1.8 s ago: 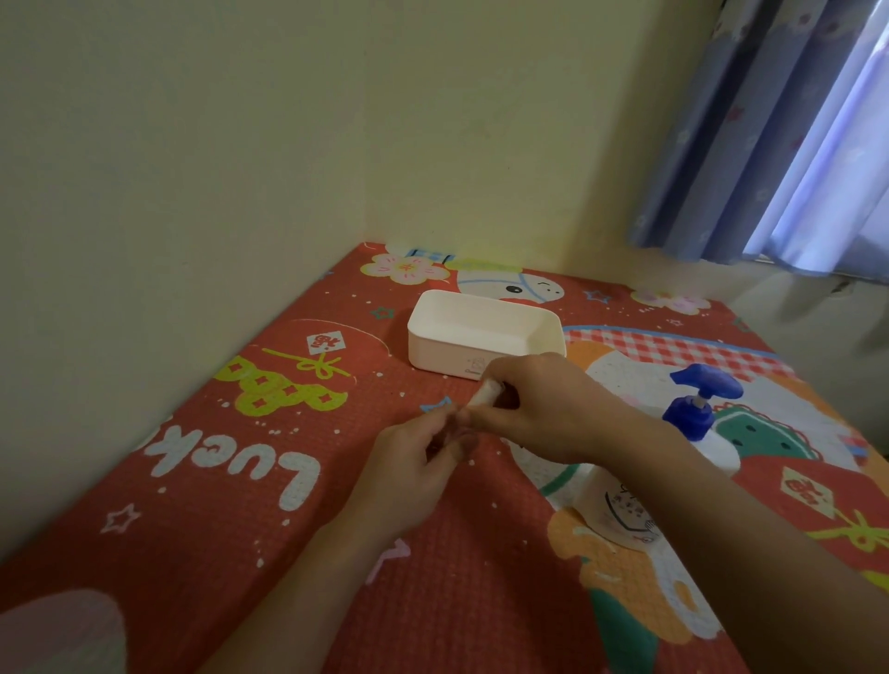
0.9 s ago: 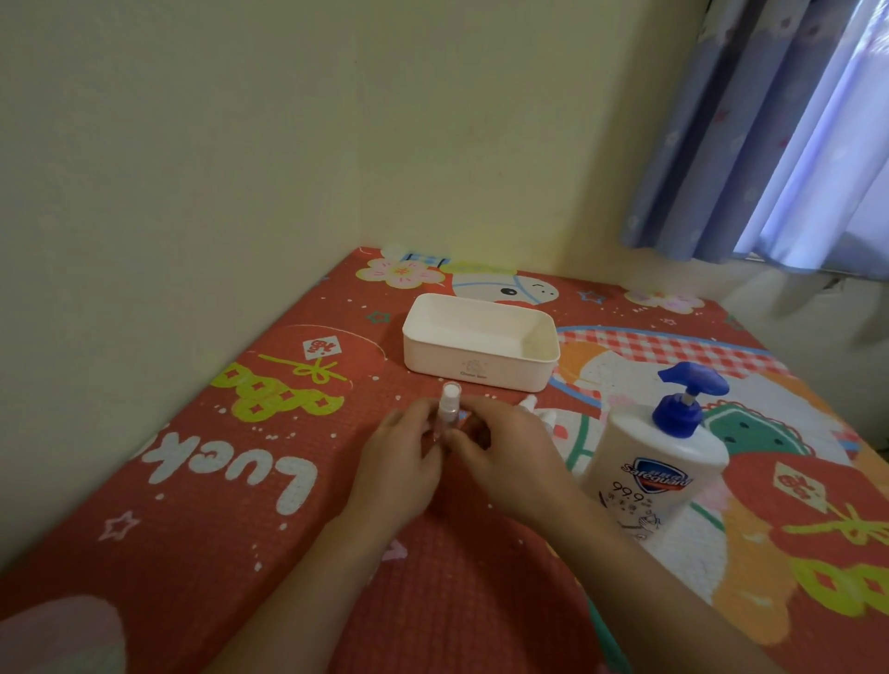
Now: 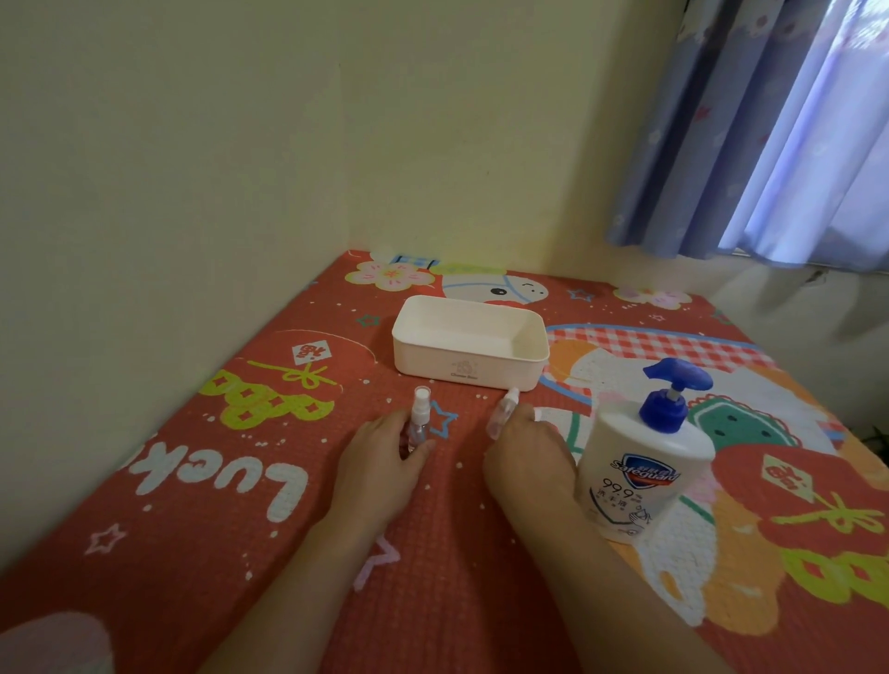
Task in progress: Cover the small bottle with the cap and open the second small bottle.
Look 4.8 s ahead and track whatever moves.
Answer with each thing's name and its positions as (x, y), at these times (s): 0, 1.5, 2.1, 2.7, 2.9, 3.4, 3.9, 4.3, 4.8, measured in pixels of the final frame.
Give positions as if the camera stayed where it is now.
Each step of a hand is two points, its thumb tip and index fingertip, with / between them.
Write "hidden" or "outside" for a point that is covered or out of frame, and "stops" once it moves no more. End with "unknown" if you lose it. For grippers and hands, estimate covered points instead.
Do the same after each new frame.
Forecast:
small clear bottle: (511, 417) (468, 417) (467, 431) (462, 428) (467, 428) (460, 426) (418, 407) (426, 412) (441, 410)
white spray cap with tube: hidden (496, 376) (504, 403) (499, 406) (512, 396) (512, 394) (534, 391) (481, 439) (476, 446)
left hand: (432, 437)/(425, 423) (487, 419)/(488, 395) (489, 433)/(488, 413) (478, 436)/(471, 406) (477, 437)/(470, 411) (478, 433)/(465, 401) (436, 398)/(420, 372) (446, 409)/(426, 378) (459, 409)/(444, 374)
right hand: (515, 440)/(524, 408) (481, 385)/(487, 388) (495, 413)/(481, 385) (482, 413)/(472, 375) (468, 381)/(490, 381) (507, 395)/(484, 385) (518, 376)/(520, 369) (472, 430)/(473, 419) (468, 440)/(490, 416)

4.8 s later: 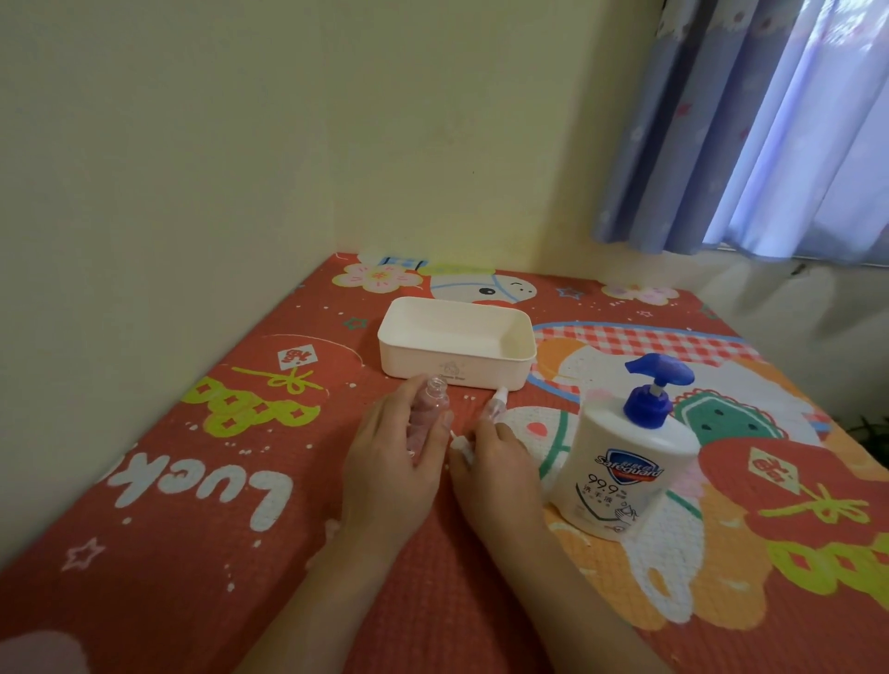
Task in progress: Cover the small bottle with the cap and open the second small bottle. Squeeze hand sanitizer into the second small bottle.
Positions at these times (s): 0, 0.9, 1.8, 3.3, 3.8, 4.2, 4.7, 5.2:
small clear bottle: (425, 413) (555, 402) (590, 398) (582, 398) (584, 395) (585, 402) (594, 390) (590, 398)
left hand: (442, 411)/(427, 376) (572, 403)/(567, 357) (605, 396)/(609, 350) (605, 400)/(603, 368) (609, 397)/(605, 360) (600, 404)/(603, 373) (613, 397)/(611, 367) (610, 401)/(609, 369)
right hand: (455, 441)/(477, 416) (682, 393)/(668, 409) (642, 342)/(631, 366) (630, 381)/(618, 388) (637, 385)/(621, 388) (631, 377)/(617, 385) (628, 377)/(634, 385) (636, 373)/(618, 380)

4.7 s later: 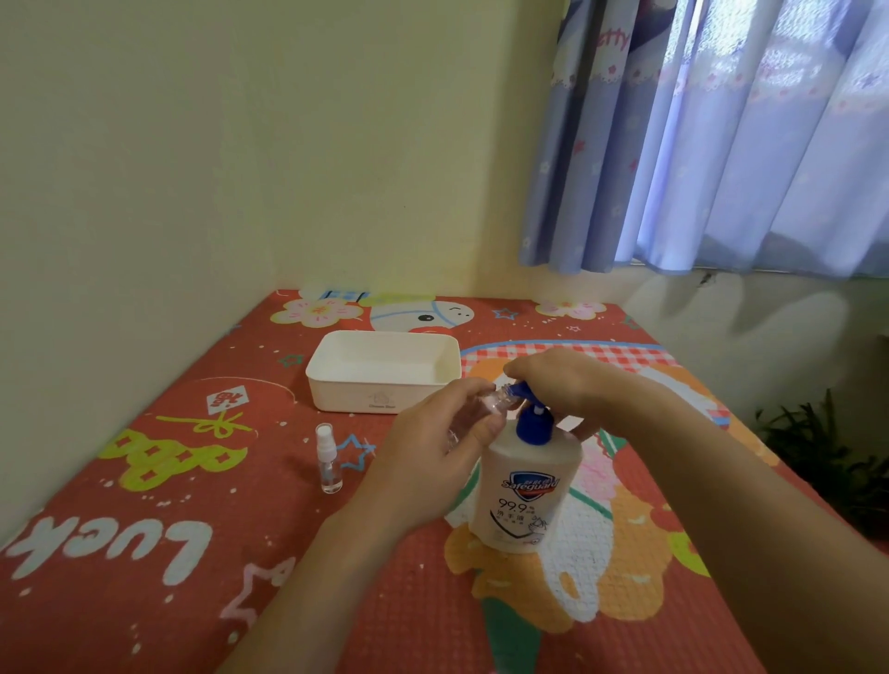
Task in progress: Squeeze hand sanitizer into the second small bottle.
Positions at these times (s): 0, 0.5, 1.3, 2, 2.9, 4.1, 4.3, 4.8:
right hand: (520, 393)/(522, 401) (529, 389)/(519, 397) (528, 393)/(526, 401) (525, 394)/(521, 408) (524, 392)/(519, 394) (523, 359)/(509, 411) stops

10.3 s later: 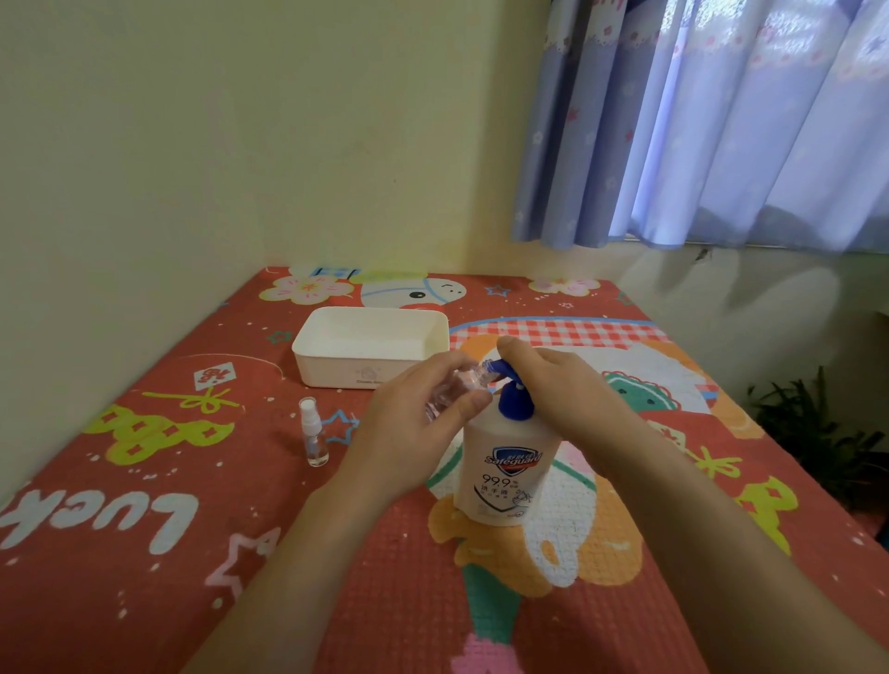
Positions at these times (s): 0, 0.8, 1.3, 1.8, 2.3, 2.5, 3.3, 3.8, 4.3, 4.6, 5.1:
right hand: (504, 336)/(495, 376) (503, 339)/(501, 381) (502, 347)/(493, 381) (501, 339)/(504, 380) (499, 345)/(487, 365) (499, 344)/(494, 379) (506, 348)/(506, 387) (509, 334)/(508, 375) (505, 346)/(499, 381) stops

